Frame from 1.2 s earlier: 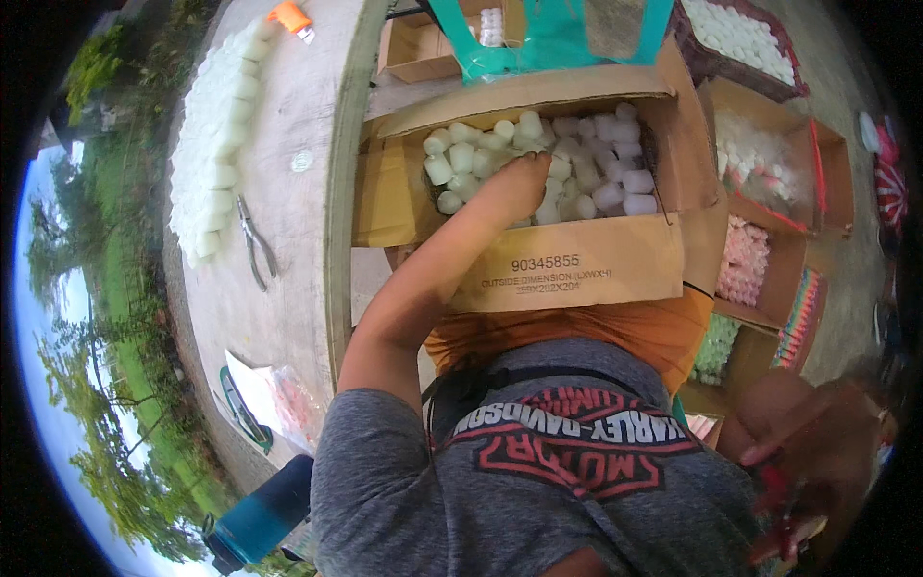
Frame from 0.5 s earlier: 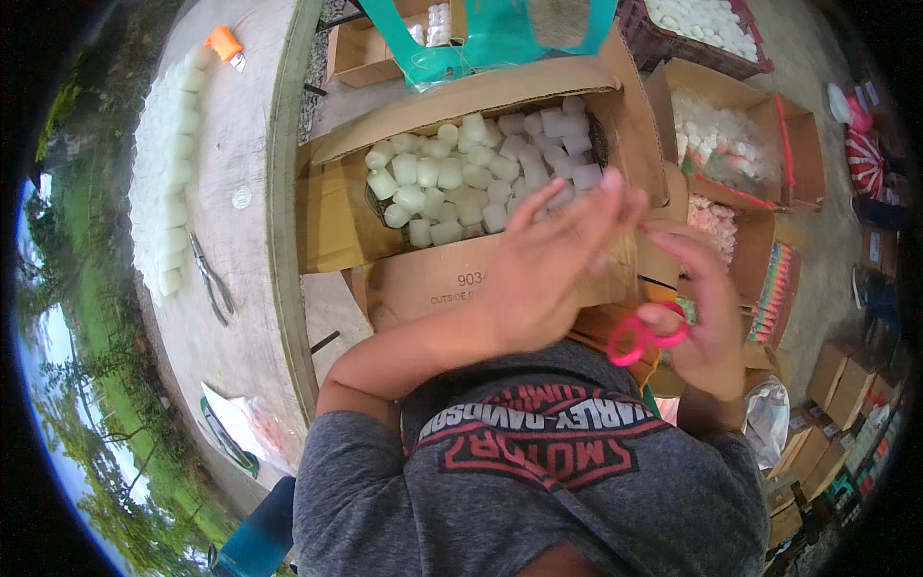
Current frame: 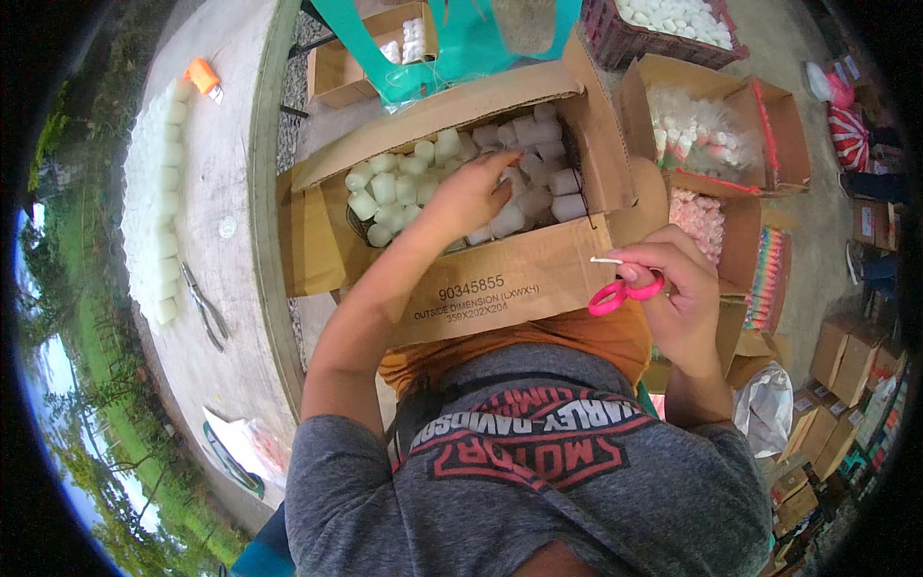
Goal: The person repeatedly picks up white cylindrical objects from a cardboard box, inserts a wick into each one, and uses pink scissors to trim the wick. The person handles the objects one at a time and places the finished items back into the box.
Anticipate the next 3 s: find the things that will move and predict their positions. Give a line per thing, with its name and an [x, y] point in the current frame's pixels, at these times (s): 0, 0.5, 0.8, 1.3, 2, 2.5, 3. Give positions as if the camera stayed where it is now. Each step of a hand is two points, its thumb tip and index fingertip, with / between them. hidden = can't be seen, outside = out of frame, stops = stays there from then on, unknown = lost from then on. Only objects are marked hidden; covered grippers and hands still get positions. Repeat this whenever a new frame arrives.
pink scissors: [629, 290] [623, 305] [537, 358] [510, 417] [521, 427] [530, 419] [521, 418]
white cylindrical candle: [511, 180] [497, 170] [431, 291] [443, 349] [451, 357] [444, 367] [437, 374]
white wick: [607, 261] [596, 271] [510, 323] [481, 374] [500, 383] [497, 380] [492, 382]
left hand: [507, 184]/[520, 153] [500, 186]/[499, 160] [392, 303]/[434, 245] [439, 394]/[440, 313] [479, 402]/[446, 337] [475, 412]/[433, 350] [474, 416]/[427, 362]
right hand: [623, 270]/[617, 253] [616, 283]/[620, 265] [532, 331]/[543, 316] [498, 385]/[506, 370] [508, 391]/[513, 376] stops

